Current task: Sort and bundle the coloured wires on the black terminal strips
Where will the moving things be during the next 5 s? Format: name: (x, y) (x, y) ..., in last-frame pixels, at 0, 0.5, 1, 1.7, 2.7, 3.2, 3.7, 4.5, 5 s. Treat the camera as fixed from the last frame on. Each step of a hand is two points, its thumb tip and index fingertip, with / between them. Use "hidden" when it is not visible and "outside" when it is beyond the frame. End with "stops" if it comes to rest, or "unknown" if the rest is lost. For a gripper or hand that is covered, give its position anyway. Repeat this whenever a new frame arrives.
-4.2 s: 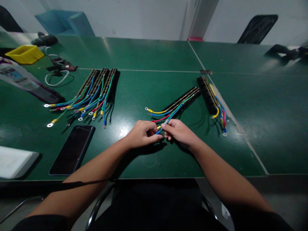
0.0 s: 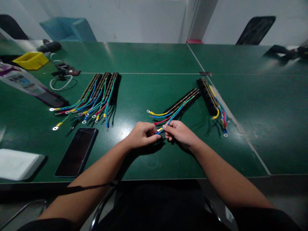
left hand: (161, 137)/(155, 137) (160, 136)/(155, 137) (160, 135)/(156, 137) (160, 134)/(156, 137) (160, 133)/(155, 136) (161, 136)/(156, 136) (162, 129)/(163, 138) (161, 130)/(162, 135) (161, 131)/(161, 136)

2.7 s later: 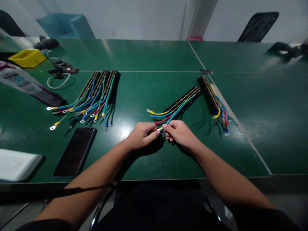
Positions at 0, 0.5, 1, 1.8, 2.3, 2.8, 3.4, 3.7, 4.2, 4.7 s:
left hand: (160, 132)/(155, 136) (161, 136)/(156, 136) (162, 129)/(163, 138) (161, 130)/(162, 134) (161, 130)/(161, 136) stops

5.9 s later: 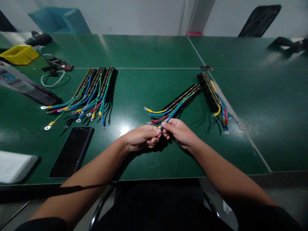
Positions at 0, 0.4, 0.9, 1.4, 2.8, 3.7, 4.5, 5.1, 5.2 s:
left hand: (163, 133)/(162, 138) (163, 132)/(159, 138) (163, 132)/(157, 138) (164, 132)/(160, 139) (159, 134)/(157, 136) stops

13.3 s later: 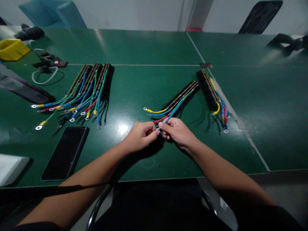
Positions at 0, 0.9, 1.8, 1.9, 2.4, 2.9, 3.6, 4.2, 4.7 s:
left hand: (159, 133)/(153, 138) (161, 131)/(157, 137) (159, 128)/(159, 135) (160, 129)/(156, 135) (160, 131)/(158, 137) (161, 129)/(157, 135) (161, 131)/(159, 135) (158, 135)/(157, 133) (153, 126)/(153, 116)
right hand: (158, 124)/(159, 128) (158, 123)/(159, 129) (158, 122)/(159, 127) (159, 121)/(161, 128) (159, 121)/(160, 129) (160, 120)/(163, 127) (160, 121)/(164, 129) (159, 123)/(164, 130) (161, 121)/(166, 128)

